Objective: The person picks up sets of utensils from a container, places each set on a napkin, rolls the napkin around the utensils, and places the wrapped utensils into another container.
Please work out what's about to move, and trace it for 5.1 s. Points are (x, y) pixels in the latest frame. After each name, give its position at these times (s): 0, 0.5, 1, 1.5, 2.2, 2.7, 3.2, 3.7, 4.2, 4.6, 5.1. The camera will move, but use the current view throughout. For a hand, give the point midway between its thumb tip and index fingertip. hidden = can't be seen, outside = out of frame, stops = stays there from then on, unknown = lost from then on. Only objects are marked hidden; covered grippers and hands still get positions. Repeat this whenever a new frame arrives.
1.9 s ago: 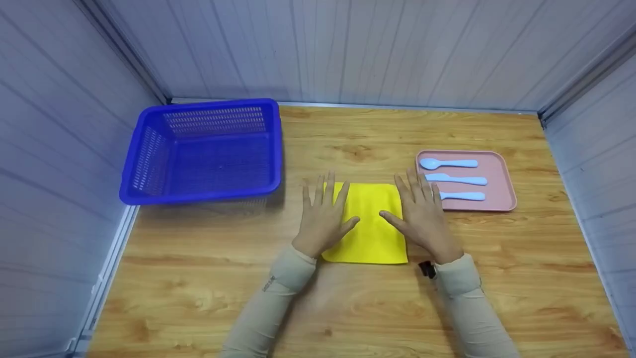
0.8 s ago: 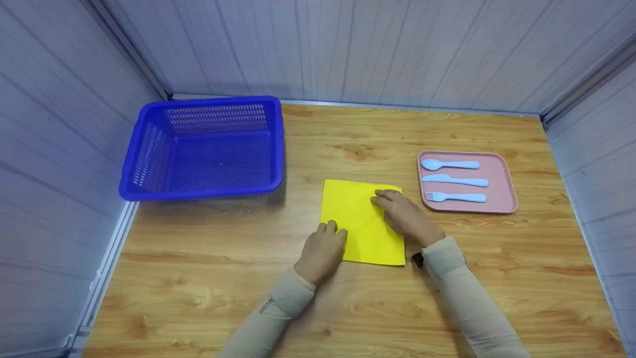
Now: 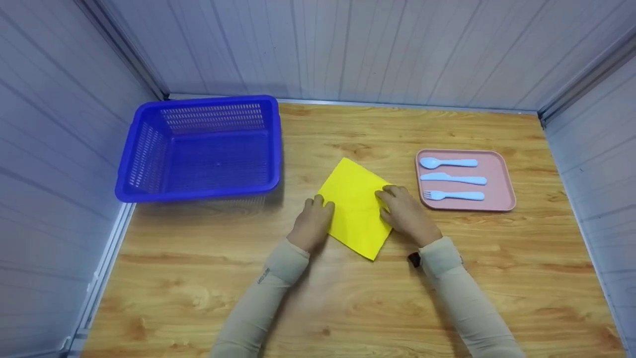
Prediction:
light blue plastic fork: (454, 195) (454, 195) (454, 195) (454, 195) (448, 194) (452, 195) (450, 195) (426, 180) (376, 171) (356, 172) (348, 173)
left hand: (321, 211) (323, 200) (324, 197) (334, 196) (414, 203) (422, 208) (422, 210) (376, 208) (333, 210) stops
right hand: (375, 199) (376, 199) (376, 199) (383, 195) (443, 190) (449, 193) (449, 193) (425, 179) (373, 168) (352, 169) (344, 171)

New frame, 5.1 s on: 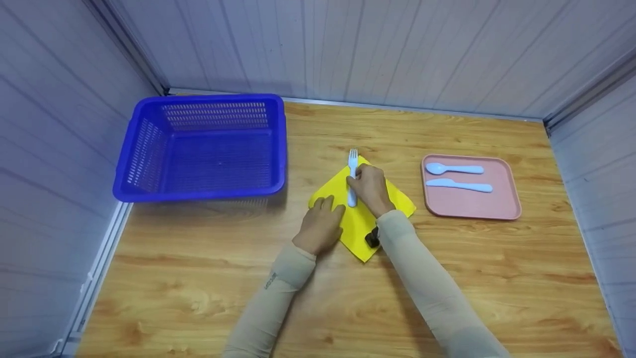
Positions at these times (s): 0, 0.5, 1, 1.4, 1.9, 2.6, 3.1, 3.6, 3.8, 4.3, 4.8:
light blue plastic knife: (459, 185) (459, 185) (459, 185) (459, 185) (459, 185) (459, 185) (458, 182) (444, 170) (427, 169) (386, 173) (366, 178)
left hand: (338, 217) (337, 216) (338, 215) (361, 208) (402, 210) (432, 219) (432, 218) (416, 213) (389, 209) (335, 212) (335, 215)
right hand: (349, 175) (347, 174) (348, 173) (363, 168) (409, 169) (455, 184) (456, 181) (445, 174) (424, 171) (381, 172) (362, 177)

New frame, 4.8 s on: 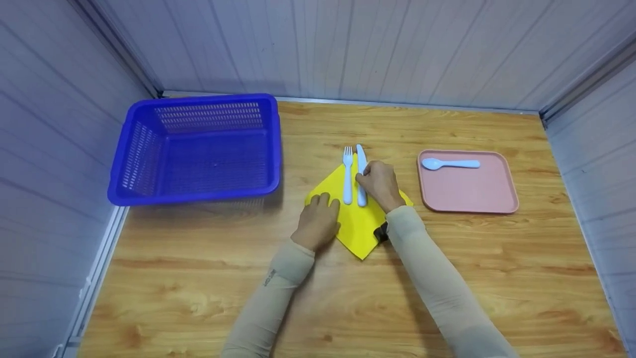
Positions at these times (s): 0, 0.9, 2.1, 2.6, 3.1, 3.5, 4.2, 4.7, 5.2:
light blue plastic spoon: (450, 163) (450, 163) (450, 163) (451, 162) (450, 162) (449, 162) (417, 155) (374, 172) (365, 174)
left hand: (332, 213) (332, 214) (382, 205) (426, 213) (427, 215) (428, 216) (365, 205) (334, 213) (335, 213)
right hand: (358, 175) (353, 171) (399, 159) (440, 162) (442, 163) (446, 162) (409, 156) (369, 166) (360, 168)

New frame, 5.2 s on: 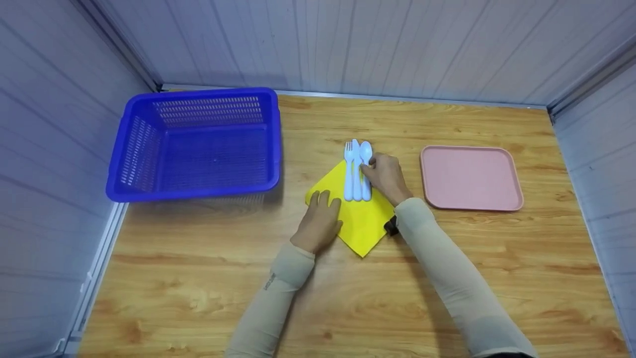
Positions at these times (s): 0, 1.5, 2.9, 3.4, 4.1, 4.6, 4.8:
yellow napkin: (359, 203) (360, 203) (359, 196) (358, 186) stops
light blue plastic spoon: (367, 170) (375, 160) stops
left hand: (335, 210) (335, 224) (325, 200) (324, 185) (322, 181) (366, 202) (366, 203)
right hand: (362, 164) (372, 226) (381, 206) (384, 190) (383, 185) stops

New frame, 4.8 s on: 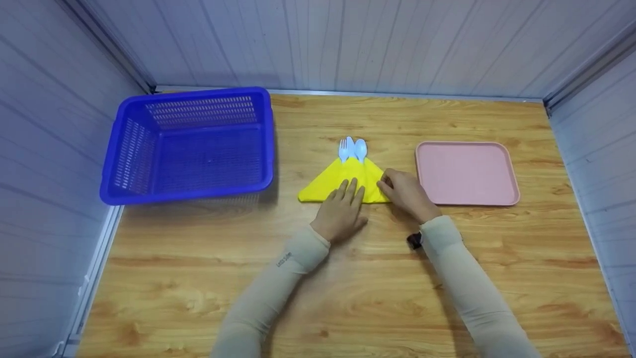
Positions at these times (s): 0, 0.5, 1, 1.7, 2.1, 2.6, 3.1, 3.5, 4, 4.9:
right hand: (378, 182) (377, 183) (379, 177) (378, 178) (379, 180) (382, 186) (370, 179) (364, 177) (364, 182) (352, 191)

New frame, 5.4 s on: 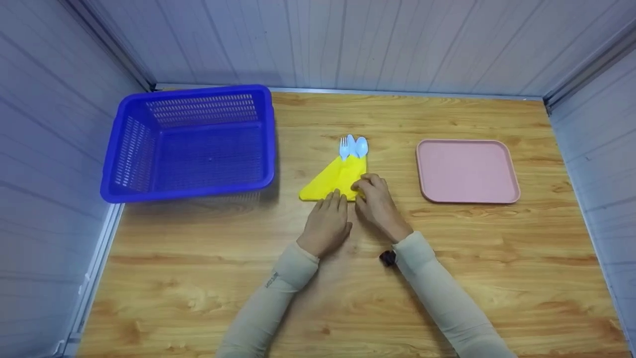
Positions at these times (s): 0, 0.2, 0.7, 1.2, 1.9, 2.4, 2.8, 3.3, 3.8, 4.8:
left hand: (343, 207) (344, 207) (329, 198) (309, 187) (306, 188) (326, 182) (330, 193) (343, 189) (350, 191) (366, 206)
right hand: (352, 190) (348, 188) (342, 186) (342, 187) (342, 187) (342, 187) (342, 187) (348, 187) (350, 188) (363, 183)

